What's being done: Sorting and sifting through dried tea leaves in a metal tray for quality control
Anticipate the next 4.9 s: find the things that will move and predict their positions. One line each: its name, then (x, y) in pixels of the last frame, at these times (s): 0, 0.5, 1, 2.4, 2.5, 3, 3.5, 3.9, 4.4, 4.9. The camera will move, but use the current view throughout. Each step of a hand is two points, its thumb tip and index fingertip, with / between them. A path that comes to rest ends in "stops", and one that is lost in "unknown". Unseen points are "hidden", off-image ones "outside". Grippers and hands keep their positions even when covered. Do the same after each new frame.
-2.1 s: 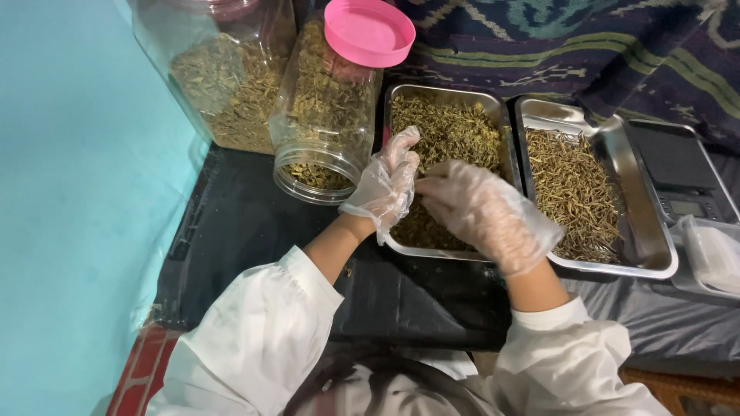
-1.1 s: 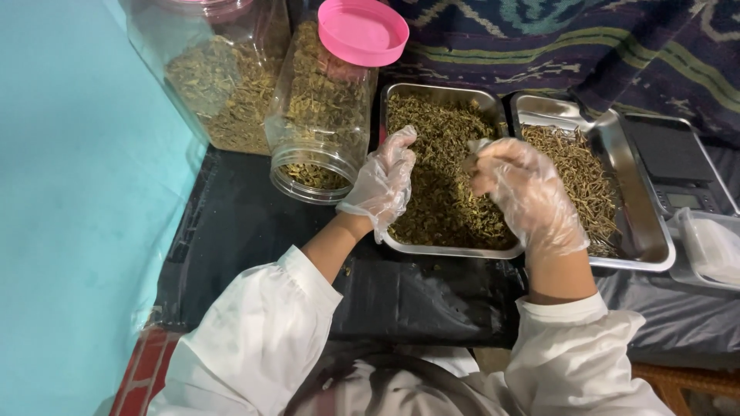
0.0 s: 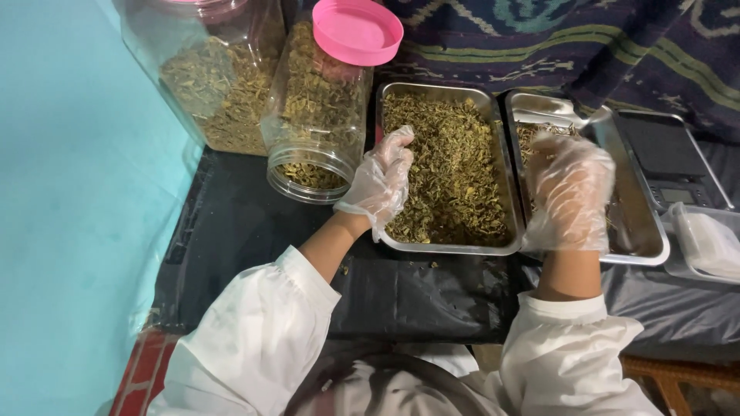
right hand: (492, 168)/(480, 157) (452, 187)/(443, 171) (473, 173)/(458, 167) (467, 164)/(470, 154) (471, 167)/(468, 152) (469, 166)/(468, 156) (463, 208)/(463, 197) (480, 192)/(480, 181) (480, 199)/(463, 193) (483, 167)/(480, 161)

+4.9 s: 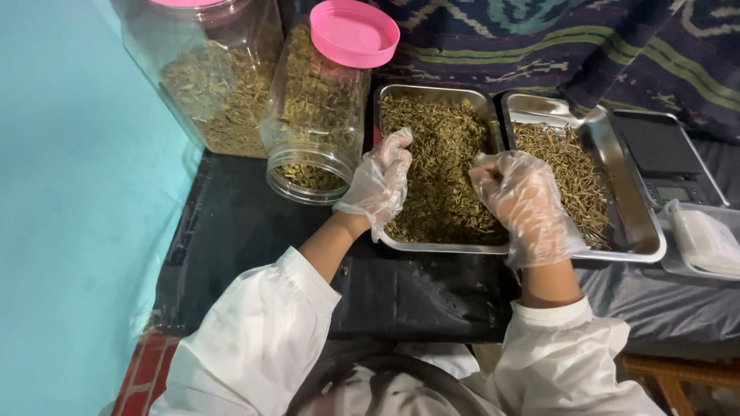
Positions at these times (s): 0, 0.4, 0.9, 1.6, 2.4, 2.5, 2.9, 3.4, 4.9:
right hand: (478, 168)/(475, 161) (470, 209)/(464, 201) (464, 186)/(465, 178) (429, 192)/(429, 180) (510, 176)/(485, 163) (508, 189)/(474, 174) (504, 170)/(480, 157) (511, 169)/(507, 155) (467, 177)/(450, 170)

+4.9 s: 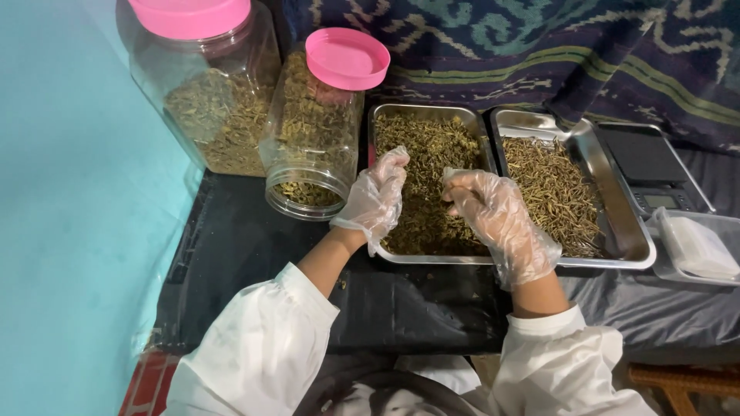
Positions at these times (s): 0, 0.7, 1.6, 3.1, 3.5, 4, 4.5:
right hand: (459, 189)/(442, 183) (457, 195)/(450, 185) (411, 212)/(399, 196) (445, 189)/(440, 181) (460, 170)/(455, 161) (451, 175)/(444, 165) (462, 175)/(457, 160)

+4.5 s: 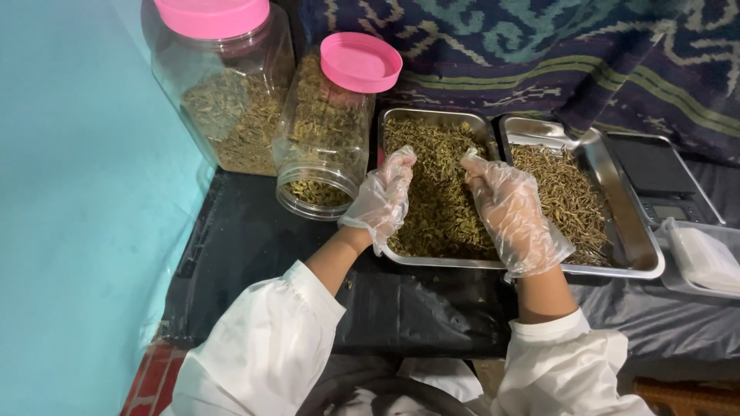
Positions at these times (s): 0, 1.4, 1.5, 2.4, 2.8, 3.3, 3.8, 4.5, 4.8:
right hand: (471, 177)/(466, 162) (547, 149)/(544, 144) (566, 147)/(573, 153) (471, 154)/(472, 143) (465, 168)/(450, 164) (454, 163)/(462, 159) (457, 168)/(453, 156) (466, 167)/(457, 154) (465, 161)/(472, 146)

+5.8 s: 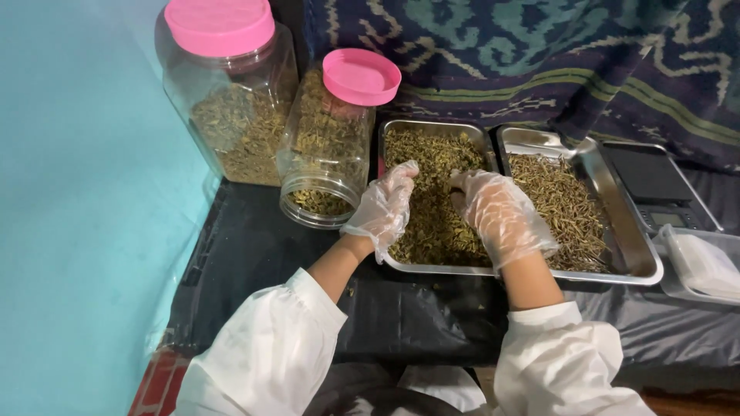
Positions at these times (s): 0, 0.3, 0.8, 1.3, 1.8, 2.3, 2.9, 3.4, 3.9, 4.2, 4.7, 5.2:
right hand: (470, 173)/(472, 169) (458, 176)/(456, 179) (455, 186)/(449, 181) (453, 194)/(443, 179) (463, 188)/(455, 178) (466, 174)/(453, 158) (497, 154)/(496, 149) (468, 199)/(456, 191) (475, 190)/(465, 184) (480, 189)/(464, 180) (525, 165)/(518, 162) (471, 209)/(457, 197)

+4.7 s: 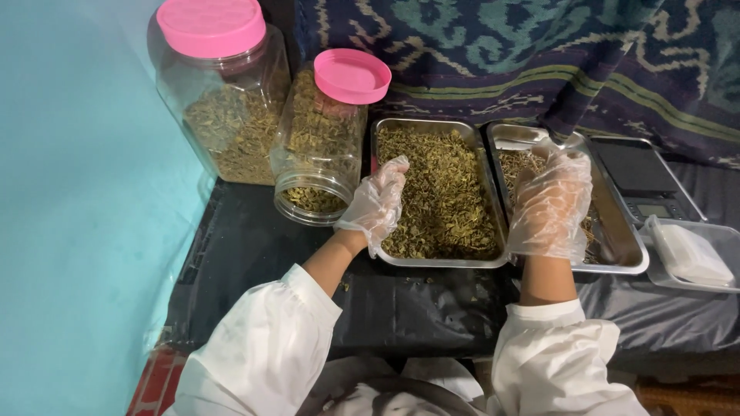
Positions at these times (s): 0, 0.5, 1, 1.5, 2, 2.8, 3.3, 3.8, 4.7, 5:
right hand: (516, 161)/(510, 158) (464, 204)/(450, 194) (451, 188)/(429, 167) (452, 193)/(442, 182) (441, 213)/(435, 209) (436, 213)/(428, 204) (451, 183)/(441, 181) (441, 191)/(440, 180) (464, 188)/(453, 181) (462, 185)/(454, 185)

